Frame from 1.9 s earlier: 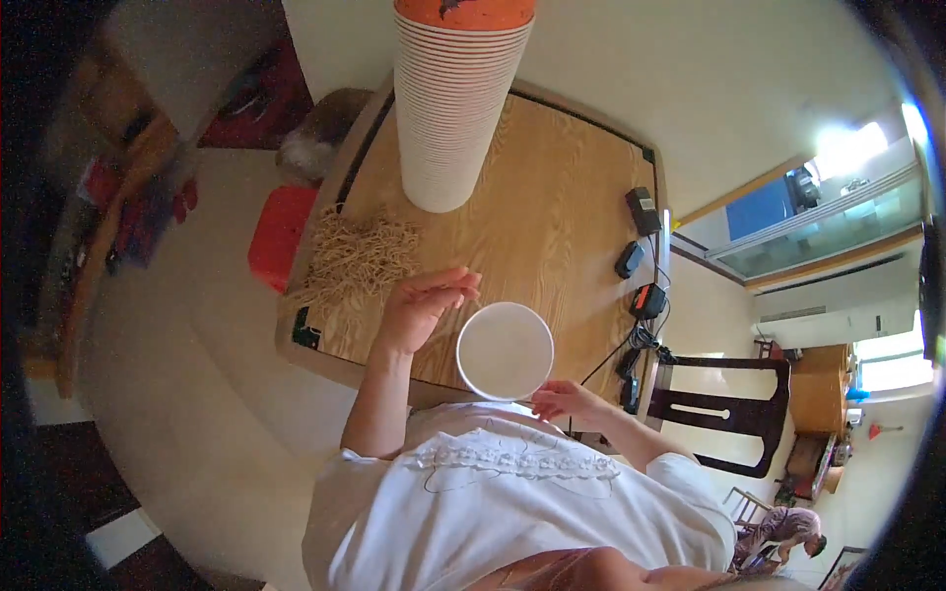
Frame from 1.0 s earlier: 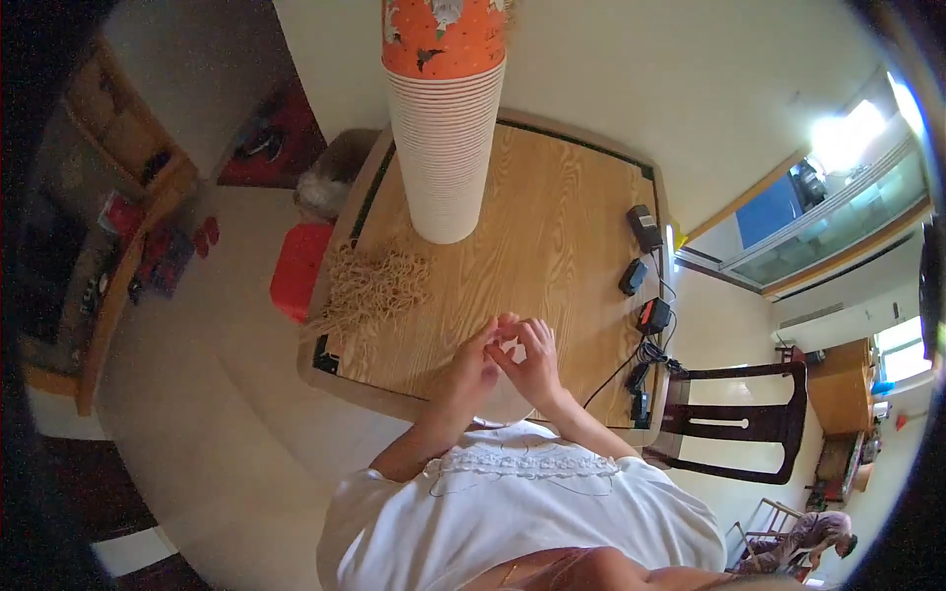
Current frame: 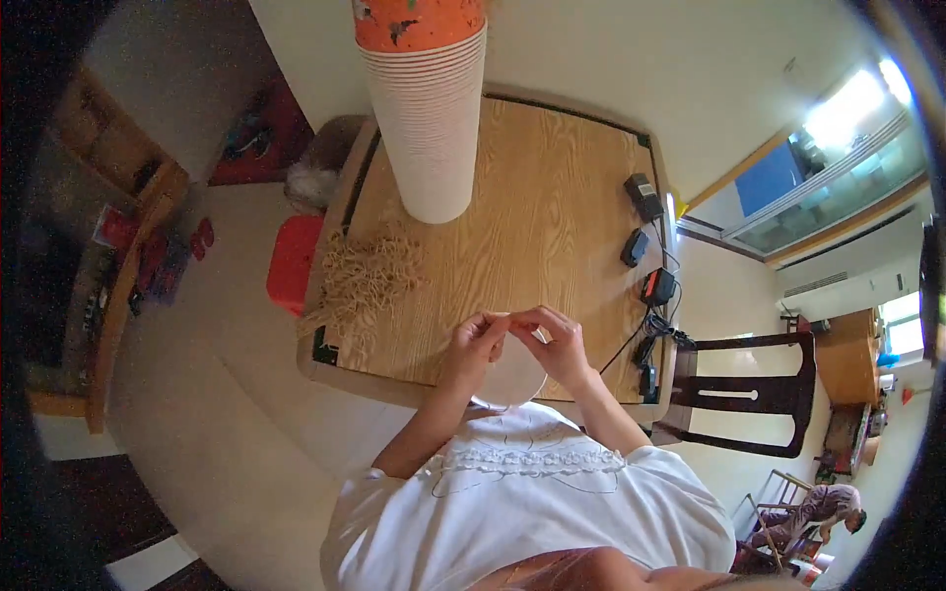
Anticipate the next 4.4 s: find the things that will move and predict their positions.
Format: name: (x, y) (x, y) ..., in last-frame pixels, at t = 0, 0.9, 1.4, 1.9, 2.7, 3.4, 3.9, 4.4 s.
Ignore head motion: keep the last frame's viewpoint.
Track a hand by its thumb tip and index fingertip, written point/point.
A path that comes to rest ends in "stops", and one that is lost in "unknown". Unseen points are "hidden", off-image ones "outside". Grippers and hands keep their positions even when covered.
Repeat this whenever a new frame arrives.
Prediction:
orange Halloween paper bucket: (504, 366) (506, 361) (503, 361) (503, 362) (477, 350) stops
piece of tan twine: (507, 321) (512, 326) (522, 322) (517, 324) (484, 347) (460, 363) stops
right hand: (517, 333)/(517, 319) (524, 329)/(523, 328) (531, 321)/(529, 317) (525, 323)/(526, 320) (524, 338)/(521, 316) (535, 321)/(525, 310) (521, 315)/(515, 316) (516, 316)/(511, 312)

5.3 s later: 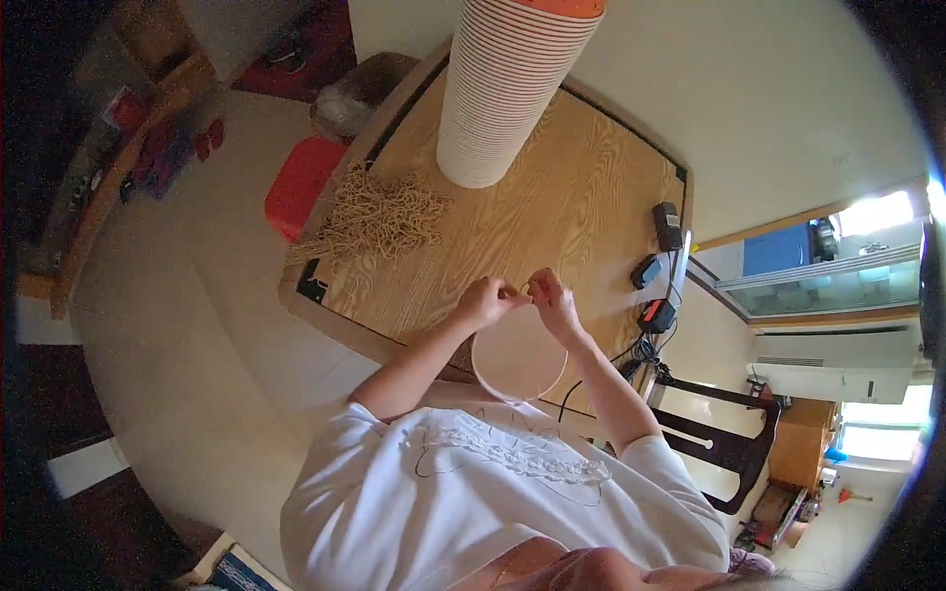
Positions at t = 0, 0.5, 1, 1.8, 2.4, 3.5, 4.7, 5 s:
piece of tan twine: (522, 291) (515, 302) (525, 306) (506, 300) (505, 308) stops
left hand: (520, 300)/(508, 297) (521, 293)/(516, 294) (516, 299)/(512, 301) (498, 311)/(495, 311) (503, 299)/(505, 303) (498, 299)/(502, 299) stops
right hand: (534, 282)/(535, 284) (521, 281)/(518, 285) (536, 274)/(533, 278) (518, 293)/(518, 293) (515, 301)/(517, 299) (511, 303)/(509, 286) (509, 303)/(509, 300) (507, 302)/(507, 298)

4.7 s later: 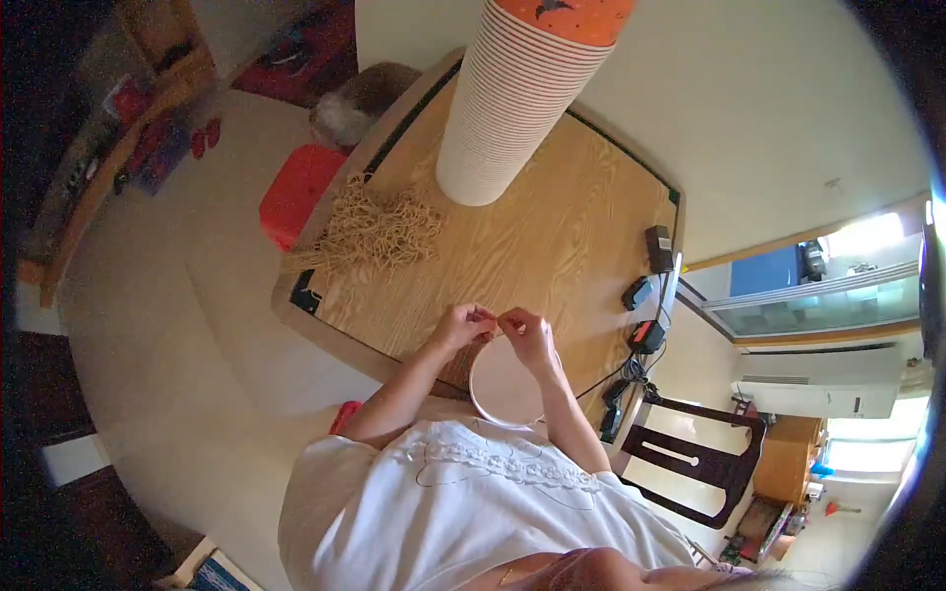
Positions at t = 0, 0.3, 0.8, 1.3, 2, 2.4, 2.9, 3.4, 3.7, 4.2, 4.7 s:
orange Halloween paper bucket: (507, 378) (508, 378) (507, 378) (508, 378) (516, 372) (515, 372) (515, 372) (514, 373) (513, 375) (526, 365) (518, 374)
piece of tan twine: (497, 324) (494, 325) (492, 324) (492, 322) (514, 317) (514, 316) (512, 320) (513, 321) (514, 322) (521, 321) (512, 326)
left hand: (493, 319)/(492, 317) (490, 321)/(491, 320) (488, 317)/(489, 322) (487, 318)/(485, 321) (511, 325)/(508, 311) (513, 310)/(511, 312) (511, 310)/(510, 311) (511, 312)/(512, 312) (512, 314)/(512, 313) (504, 321)/(497, 326) (494, 313)/(495, 315)
right hand: (503, 321)/(503, 319) (501, 321)/(502, 317) (501, 318)/(499, 315) (501, 312)/(503, 312) (521, 306)/(522, 305) (522, 311)/(521, 308) (520, 312)/(521, 308) (521, 310)/(521, 309) (524, 311)/(525, 308) (555, 302)/(556, 301) (530, 332)/(532, 327)

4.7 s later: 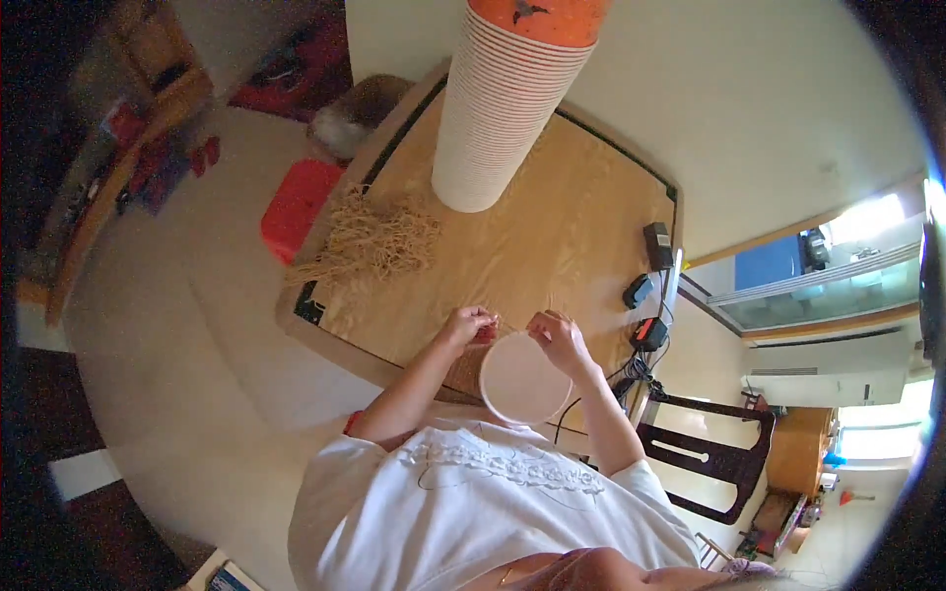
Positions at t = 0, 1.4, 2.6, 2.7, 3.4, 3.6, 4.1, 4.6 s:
orange Halloween paper bucket: (520, 375) (520, 377) (520, 380) (520, 380) (522, 382) (523, 375) (523, 371) (521, 355)
left hand: (496, 316)/(496, 318) (502, 307)/(504, 305) (505, 332)/(503, 328) (505, 331)/(504, 328) (500, 322)/(496, 320) (497, 323)/(493, 322) (496, 352)/(488, 325) (478, 342)/(485, 322)
right hand: (531, 334)/(532, 328) (507, 319)/(507, 326) (515, 330)/(514, 333) (515, 329)/(514, 332) (517, 342)/(524, 340) (516, 331)/(522, 329) (555, 345)/(558, 333) (562, 332)/(557, 331)

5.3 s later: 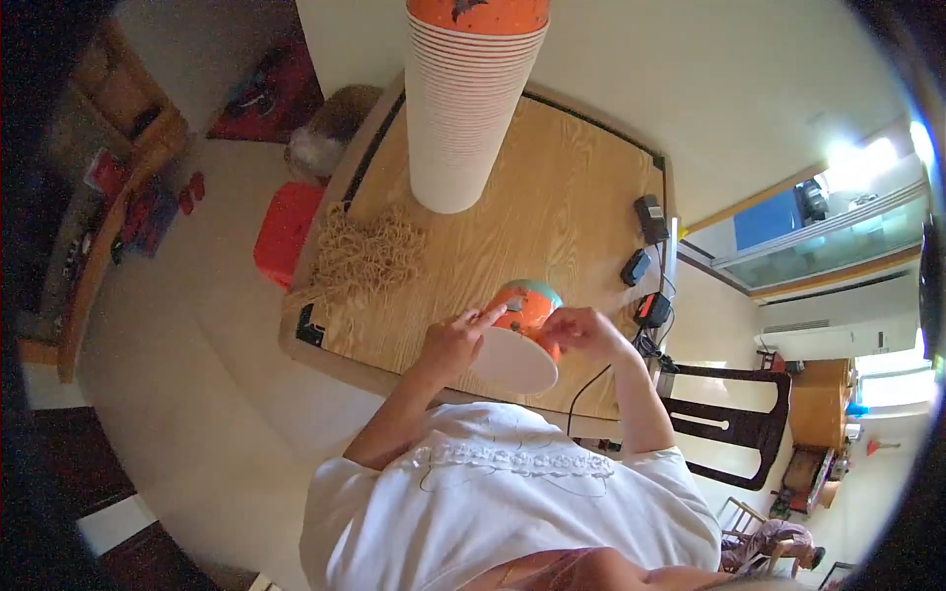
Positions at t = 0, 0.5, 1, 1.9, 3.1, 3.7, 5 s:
orange Halloween paper bucket: (517, 334) (509, 358) (505, 359) (531, 307) (575, 182) stops
orange Halloween paper bucket: (477, 15) (477, 15) (477, 15) (477, 15) (477, 15) (477, 15) outside
piece of tan twine: (535, 332) (524, 349) (513, 348) hidden hidden hidden hidden
left hand: (477, 337)/(501, 306) (473, 368)/(494, 339) (498, 376)/(508, 360) (502, 301)/(509, 286) (538, 235)/(542, 227) (490, 291)/(495, 280) (386, 273)/(376, 248)
right hand: (554, 338)/(550, 333) (533, 352)/(532, 351) (517, 354)/(518, 351) (573, 290)/(564, 265) (620, 214)/(627, 193) (544, 305)/(542, 292) unknown

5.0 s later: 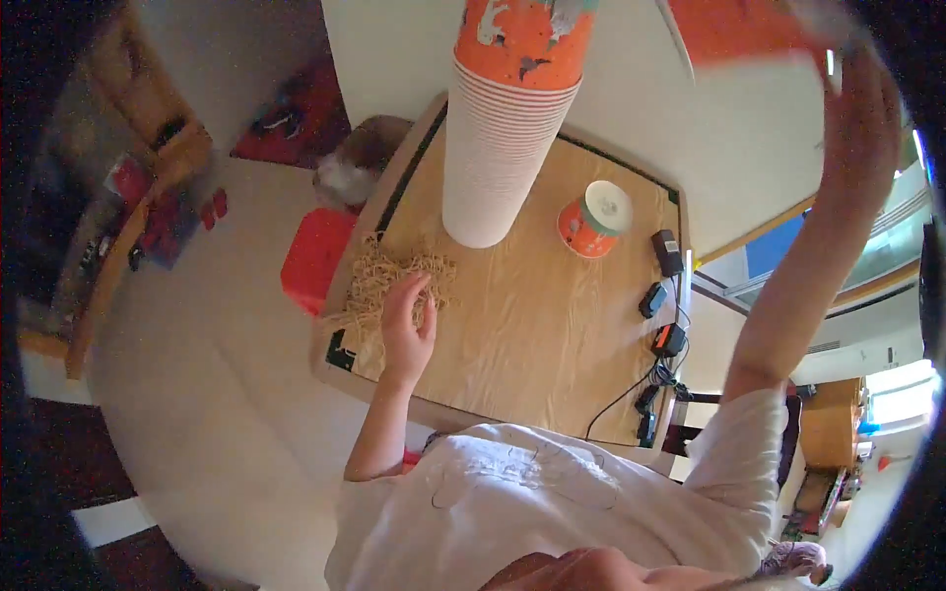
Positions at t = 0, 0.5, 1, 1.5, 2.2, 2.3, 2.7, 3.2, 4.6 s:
orange Halloween paper bucket: (754, 27) (535, 368) (543, 362) (545, 364) (545, 364) (545, 364) (538, 367) (548, 372) (545, 373)
piece of tan twine: hidden hidden hidden hidden (367, 216) (448, 296) (530, 390) (548, 389) (548, 375)
left hand: (431, 301)/(424, 278) (495, 348)/(496, 323) (474, 325)/(470, 320) (439, 278)/(434, 277) (251, 6)/(250, 8) (448, 181)/(432, 178) (539, 377)/(536, 376) (545, 380)/(547, 381) (543, 367)/(542, 366)

